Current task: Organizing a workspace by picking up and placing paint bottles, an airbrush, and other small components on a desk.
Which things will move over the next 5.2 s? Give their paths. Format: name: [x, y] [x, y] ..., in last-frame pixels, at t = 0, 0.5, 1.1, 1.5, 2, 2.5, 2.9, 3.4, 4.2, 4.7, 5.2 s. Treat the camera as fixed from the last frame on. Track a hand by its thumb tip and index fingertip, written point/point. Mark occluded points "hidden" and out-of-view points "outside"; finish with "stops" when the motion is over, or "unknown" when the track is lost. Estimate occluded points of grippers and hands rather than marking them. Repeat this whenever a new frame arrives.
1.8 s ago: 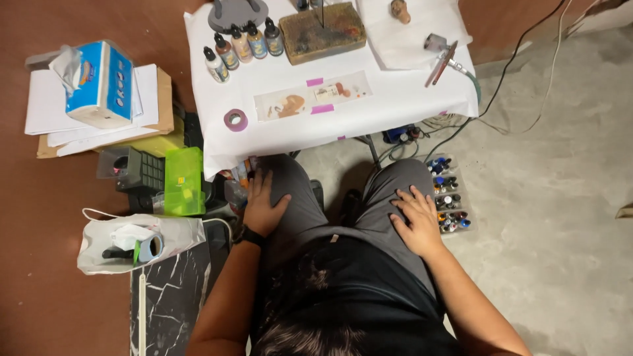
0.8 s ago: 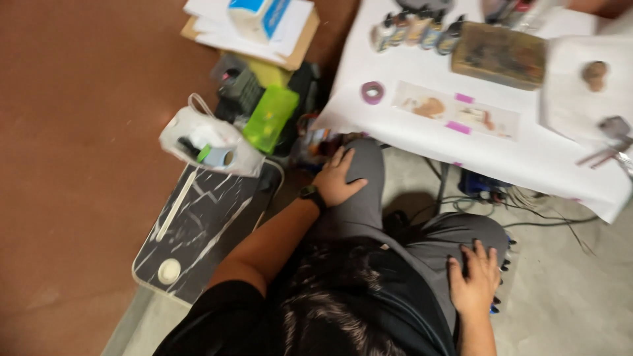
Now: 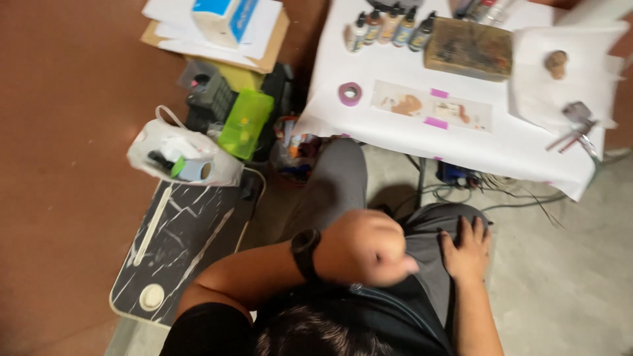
white cylindrical brush holder: [605, 14] [605, 14] [605, 14] [605, 14] outside [448, 215] [412, 218] [411, 218] [409, 209] stops
black brush with silver ferrule: hidden hidden hidden hidden hidden [500, 223] [458, 225] [449, 216] [510, 207] [528, 230] [519, 142]
left hand: [416, 264]/[375, 259] outside [375, 203]/[378, 195] [373, 196]/[377, 190] [376, 198]/[379, 191] [443, 235]/[461, 177] [409, 220]/[422, 193] [402, 220]/[417, 190] [401, 223]/[409, 189] stops
right hand: [444, 233]/[464, 218] [448, 229]/[466, 215] [605, 85]/outside outside outside [458, 233]/[501, 174] [459, 236]/[471, 212] [450, 218]/[456, 211] [581, 209]/[581, 189] [596, 218]/[588, 209] [521, 139]/[528, 120]

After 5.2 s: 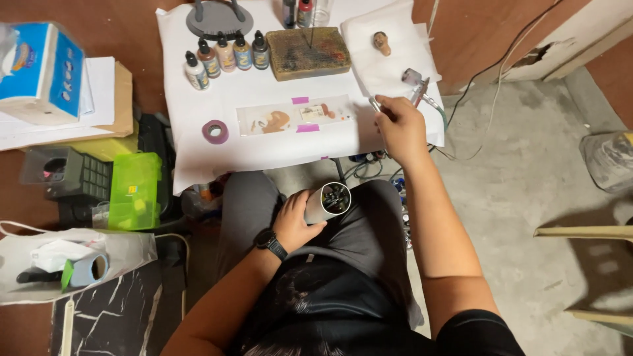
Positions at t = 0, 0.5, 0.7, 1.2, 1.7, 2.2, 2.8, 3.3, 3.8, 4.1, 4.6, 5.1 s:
white cylindrical brush holder: [327, 203] [328, 201] [327, 200] [326, 199] [327, 199] [326, 199] [325, 198] [325, 197] [324, 195] [325, 195] [324, 193] [320, 191]
black brush with silver ferrule: [382, 117] [314, 85] [303, 85] stops
peach paint bottle: [226, 53] [226, 53] [226, 53] [226, 53] [226, 53] [226, 53] [226, 53] [226, 53] [226, 53] [226, 53] [220, 50] [215, 34]
paint-stained block holding a head sculpt on a rod: [308, 52] [308, 52] [308, 52] [307, 49] [303, 44] stops
left hand: [322, 223]/[314, 191] [322, 222]/[311, 191] [320, 222]/[309, 191] [321, 222]/[309, 191] [322, 222]/[309, 190] [321, 223]/[308, 190] [319, 222]/[304, 191] [316, 220]/[307, 187] [315, 218]/[305, 191] [316, 218]/[306, 190] [316, 217]/[305, 191] [312, 215]/[303, 182]
right hand: [379, 116]/[377, 98] [284, 93]/[274, 87] [287, 80]/[278, 73] [318, 68]/[322, 59] [313, 61]/[317, 53] [312, 59]/[316, 50] [261, 51]/[245, 29] [247, 43]/[222, 19] [238, 44]/[224, 18] [242, 52]/[224, 26] [228, 56]/[212, 34] [220, 35]/[205, 13]

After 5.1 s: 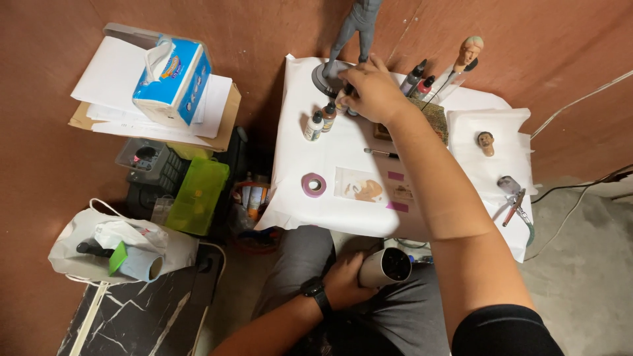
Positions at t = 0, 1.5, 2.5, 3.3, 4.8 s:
white cylindrical brush holder: [386, 267] [383, 267] [389, 294] [389, 293] [394, 290]
white paint bottle: [314, 126] [310, 100] [328, 114] stops
peach paint bottle: [343, 99] hidden hidden [356, 120] [356, 120]
left hand: [375, 292]/[373, 253] [371, 290]/[374, 250] [388, 299]/[385, 268] [375, 297]/[389, 272] [380, 305]/[387, 271]
right hand: [346, 100]/[340, 79] [318, 94]/[314, 91] [434, 301]/[433, 294] [399, 304]/[407, 293] [449, 290]/[449, 276]

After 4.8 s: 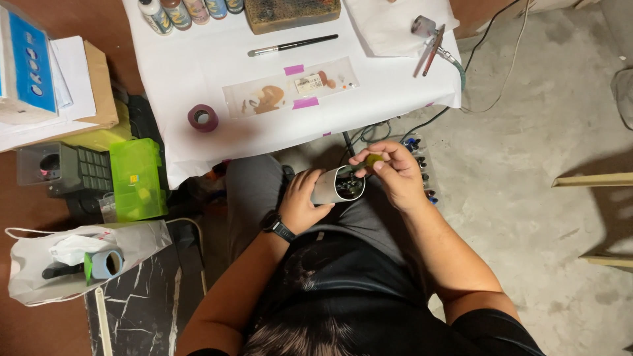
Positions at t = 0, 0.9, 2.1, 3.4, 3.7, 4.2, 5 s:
pink-handled makeup brush: hidden hidden hidden [371, 154] [368, 156] [260, 37] [149, 44]
yellow-tipped brush: [372, 161] [367, 166] hidden [341, 174] hidden hidden hidden
right hand: [376, 162]/[373, 148] [368, 168]/[369, 147] [346, 179]/[348, 172] [409, 143]/[396, 138] [383, 153]/[387, 140] [335, 6]/outside [266, 3]/outside

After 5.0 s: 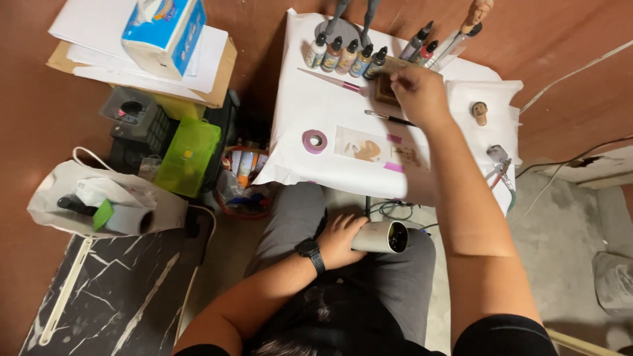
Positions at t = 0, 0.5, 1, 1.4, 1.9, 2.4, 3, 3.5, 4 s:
black brush with silver ferrule: [394, 119] [390, 109] [419, 87] [313, 94] [356, 92] stops
yellow-tipped brush: hidden hidden hidden hidden [383, 227] [389, 238] [391, 238] [389, 238] [386, 240]
right hand: [395, 84]/[392, 80] [404, 117]/[404, 109] [413, 101]/[408, 77] [324, 96]/[317, 89] [416, 156]/[418, 147] [424, 248]/[424, 244] [405, 248]/[403, 244] [403, 249]/[405, 241] [423, 240]/[422, 236]

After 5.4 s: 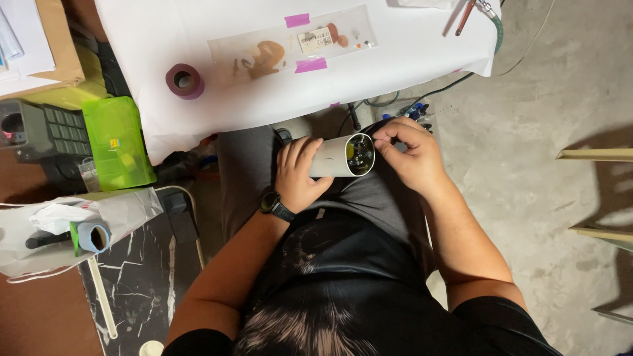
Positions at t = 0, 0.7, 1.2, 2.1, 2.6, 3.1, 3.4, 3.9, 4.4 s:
white cylindrical brush holder: [342, 156] [334, 155] [333, 157] [330, 144] [331, 141] [328, 142] [325, 145] [332, 168] [335, 175]
thin black detail brush: hidden hidden hidden [419, 149] [390, 46] outside outside hidden hidden
yellow-tipped brush: [351, 150] hidden hidden hidden hidden hidden [330, 144] [329, 171] hidden
left hand: [327, 170]/[320, 140] [323, 162]/[314, 140] [313, 159]/[314, 146] [317, 157]/[304, 135] [322, 161]/[304, 133] [321, 163]/[302, 135] [324, 162]/[301, 137] [331, 167]/[314, 145] [336, 171]/[324, 148]
right hand: [375, 140]/[377, 139] [351, 153]/[352, 145] [352, 148]/[356, 148] [486, 127]/[484, 121] [464, 26]/[461, 27] outside [362, 37]/[362, 17] [377, 165]/[375, 159] [341, 186]/[339, 179]

